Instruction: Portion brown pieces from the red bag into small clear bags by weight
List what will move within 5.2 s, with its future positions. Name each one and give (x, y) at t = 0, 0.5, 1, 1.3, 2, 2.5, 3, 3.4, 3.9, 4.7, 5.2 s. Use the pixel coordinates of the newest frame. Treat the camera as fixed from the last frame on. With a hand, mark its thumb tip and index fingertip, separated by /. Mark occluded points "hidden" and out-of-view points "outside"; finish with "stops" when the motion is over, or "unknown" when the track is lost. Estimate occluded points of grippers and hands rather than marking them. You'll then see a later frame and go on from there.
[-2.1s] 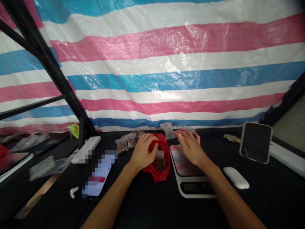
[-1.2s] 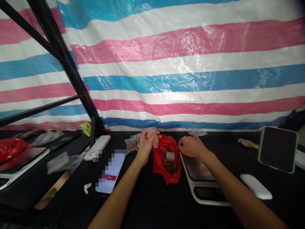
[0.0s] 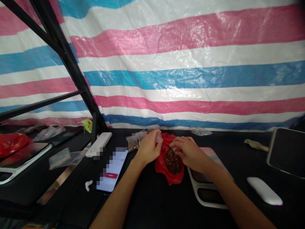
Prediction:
red plastic bag of brown pieces: (170, 162) (170, 156) (165, 148) (164, 151) (164, 147) (166, 148) (167, 150) (168, 155) stops
small clear zip bag: (159, 138) (163, 152) (146, 135) (154, 141) (150, 137) (152, 145) (151, 136) (154, 137) (161, 145) stops
small clear scoop cup: (174, 149) (175, 148) (176, 147) (170, 148) (166, 151) (167, 150) (170, 149) (167, 143) (167, 144) (167, 144) (167, 141)
left hand: (160, 141)/(161, 134) (167, 173)/(166, 152) (156, 137)/(152, 132) (164, 154)/(157, 134) (155, 140)/(154, 136) (158, 140)/(160, 139) (161, 141)/(158, 133) (153, 141)/(156, 125) (163, 149)/(165, 134) (169, 148)/(166, 141) (170, 147)/(166, 141)
right hand: (178, 152)/(168, 149) (178, 149)/(170, 144) (175, 146)/(173, 146) (173, 149)/(164, 144) (168, 155)/(164, 148) (166, 152)/(167, 149) (168, 150)/(166, 146) (171, 144)/(168, 140) (168, 147)/(164, 141) (170, 145)/(161, 141) (174, 142)/(165, 138)

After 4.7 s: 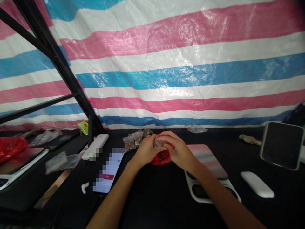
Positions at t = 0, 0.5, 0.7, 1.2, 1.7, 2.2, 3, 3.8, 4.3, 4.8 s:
small clear zip bag: (157, 144) (156, 143) (150, 138) (151, 149) (142, 145) (147, 149) (149, 149) (155, 139) (159, 145) (159, 145)
small clear scoop cup: (162, 143) (162, 140) (165, 139) (165, 142) (166, 147) (165, 151) (164, 153) (165, 135) (162, 142) (163, 142)
left hand: (165, 147)/(162, 140) (165, 145)/(162, 140) (155, 136)/(152, 135) (156, 157)/(154, 146) (152, 145)/(147, 138) (156, 140)/(155, 139) (156, 142)/(154, 140) (157, 141)/(158, 128) (164, 146)/(162, 131) (169, 146)/(167, 140)
right hand: (165, 144)/(155, 140) (168, 141)/(160, 137) (171, 143)/(161, 137) (171, 145)/(162, 139) (173, 151)/(163, 147) (170, 155)/(164, 151) (169, 158)/(163, 153) (170, 140)/(165, 132) (167, 146)/(155, 137) (167, 145)/(156, 138)

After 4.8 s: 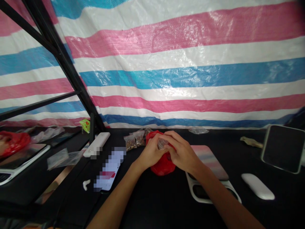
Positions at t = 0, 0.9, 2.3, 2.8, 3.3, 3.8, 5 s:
red plastic bag of brown pieces: (163, 160) hidden (159, 150) (156, 150) (156, 150) (155, 150) (166, 158)
small clear zip bag: (161, 144) hidden (142, 153) (140, 159) (141, 162) (139, 159) (144, 174)
small clear scoop cup: (164, 142) (165, 148) (160, 149) (158, 153) (157, 155) (157, 154) (167, 170)
right hand: (168, 145)/(157, 138) (170, 150)/(163, 146) (165, 151)/(161, 147) (161, 155)/(157, 150) (160, 159)/(157, 154) (160, 157)/(157, 153) (171, 171)/(167, 165)

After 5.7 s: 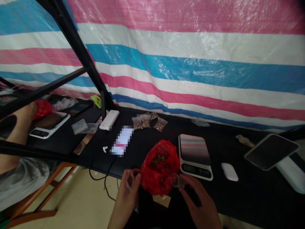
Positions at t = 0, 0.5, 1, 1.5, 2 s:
red plastic bag of brown pieces: (160, 167) (162, 163) (161, 151) (165, 140) (166, 139)
small clear zip bag: (132, 184) (147, 174) (144, 153) (152, 135) (152, 134)
small clear scoop cup: (177, 181) (170, 163) (167, 148) (171, 136) (168, 136)
left hand: (141, 174)/(136, 179) (155, 169)/(148, 169) (148, 156)/(146, 152) (158, 137)/(152, 134) (158, 139)/(155, 134)
right hand: (182, 188)/(180, 177) (174, 169)/(171, 160) (172, 152)/(167, 145) (176, 139)/(171, 135) (172, 139)/(169, 135)

